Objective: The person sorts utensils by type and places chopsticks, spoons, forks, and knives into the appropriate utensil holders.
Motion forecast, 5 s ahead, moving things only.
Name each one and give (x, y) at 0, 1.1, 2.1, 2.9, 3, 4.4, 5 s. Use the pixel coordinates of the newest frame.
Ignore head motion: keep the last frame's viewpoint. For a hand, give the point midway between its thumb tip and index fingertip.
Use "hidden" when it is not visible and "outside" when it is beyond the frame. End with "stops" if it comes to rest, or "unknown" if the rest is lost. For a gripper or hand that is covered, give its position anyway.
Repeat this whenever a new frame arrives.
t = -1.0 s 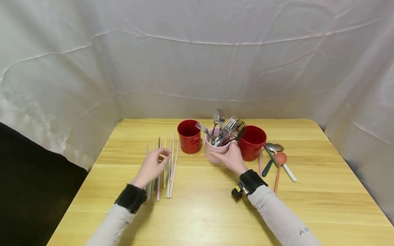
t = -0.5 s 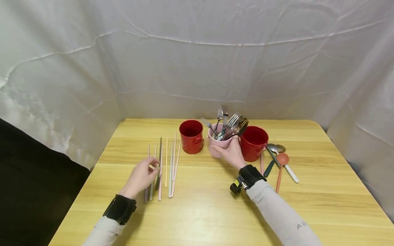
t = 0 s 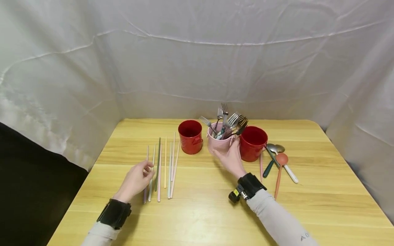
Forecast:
small red bucket: (190, 137) (191, 135) (190, 142) (191, 145) stops
lavender chopstick: (147, 174) (147, 174) (144, 172) (144, 173) (143, 173) (161, 102) (189, 127)
left hand: (154, 170) (150, 175) (147, 173) (147, 172) (147, 170) (168, 111) (187, 128)
right hand: (224, 142) (196, 138) (191, 137) (192, 141) stops

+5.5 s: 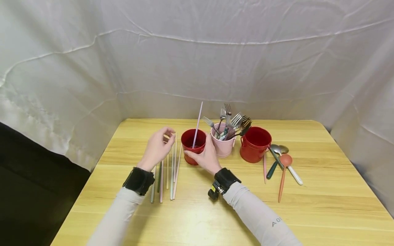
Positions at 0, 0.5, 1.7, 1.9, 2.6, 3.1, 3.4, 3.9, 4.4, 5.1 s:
dark green chopstick: (160, 169) (160, 169) (160, 169) (160, 169) (161, 167) (161, 166) (161, 166) (158, 166) (158, 159) (162, 130)
pale mint chopstick: (155, 174) (155, 174) (156, 174) (156, 174) (159, 175) (158, 176) (159, 177) (159, 184) stops
pink chopstick: (163, 174) (163, 174) (163, 174) (163, 174) (163, 174) (162, 177) (161, 179) (163, 182) stops
left hand: (176, 135) (156, 152) (158, 173) (158, 173) (162, 173) (159, 173) (158, 173) (159, 171) (160, 165) (166, 137)

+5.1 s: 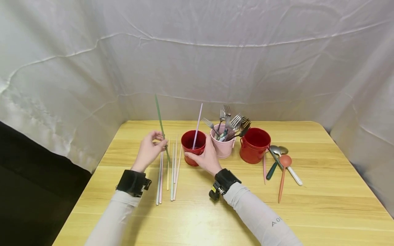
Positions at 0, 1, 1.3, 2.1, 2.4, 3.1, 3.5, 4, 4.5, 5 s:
dark green chopstick: (163, 131) (185, 115) (188, 129) stops
left hand: (167, 139) (188, 127) (189, 130) (170, 140) (157, 157) (161, 174) (160, 175) (159, 174) (159, 173) (159, 167)

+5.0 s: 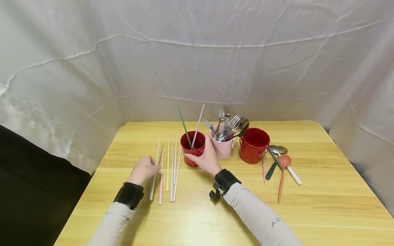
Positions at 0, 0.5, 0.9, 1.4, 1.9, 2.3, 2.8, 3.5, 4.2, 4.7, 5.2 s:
pale mint chopstick: (155, 170) (160, 156) (165, 136) (171, 112) (182, 108) (186, 116) (186, 115) (203, 128) stops
left hand: (158, 168) (163, 156) (166, 138) (175, 119) (185, 115) (188, 121) (189, 119) (180, 125) (159, 146) (157, 161) (161, 169)

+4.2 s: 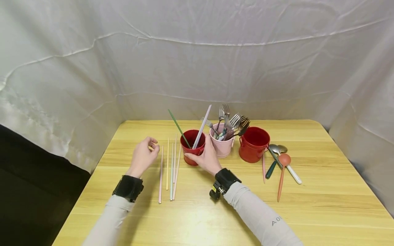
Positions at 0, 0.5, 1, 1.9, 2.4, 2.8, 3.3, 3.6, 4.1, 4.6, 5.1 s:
pink chopstick: (161, 174) (161, 174) (161, 174) (162, 176) (162, 175) (162, 176) (161, 176) (162, 175) (160, 174) (160, 168) (162, 156)
left hand: (159, 145) (157, 160) (161, 168) (164, 174) (164, 174) (164, 174) (164, 173) (164, 173) (163, 173) (163, 168) (163, 156)

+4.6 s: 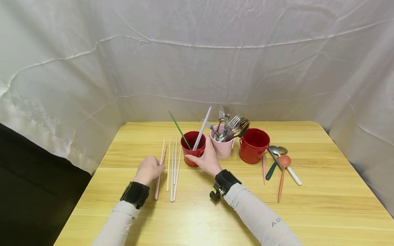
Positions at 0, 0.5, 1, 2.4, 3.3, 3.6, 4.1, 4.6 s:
pink chopstick: (160, 168) (162, 157) (164, 143) (181, 116) (180, 130) stops
left hand: (164, 169) (163, 158) (165, 144) (185, 124) (180, 135) (173, 139) (162, 148) (160, 158)

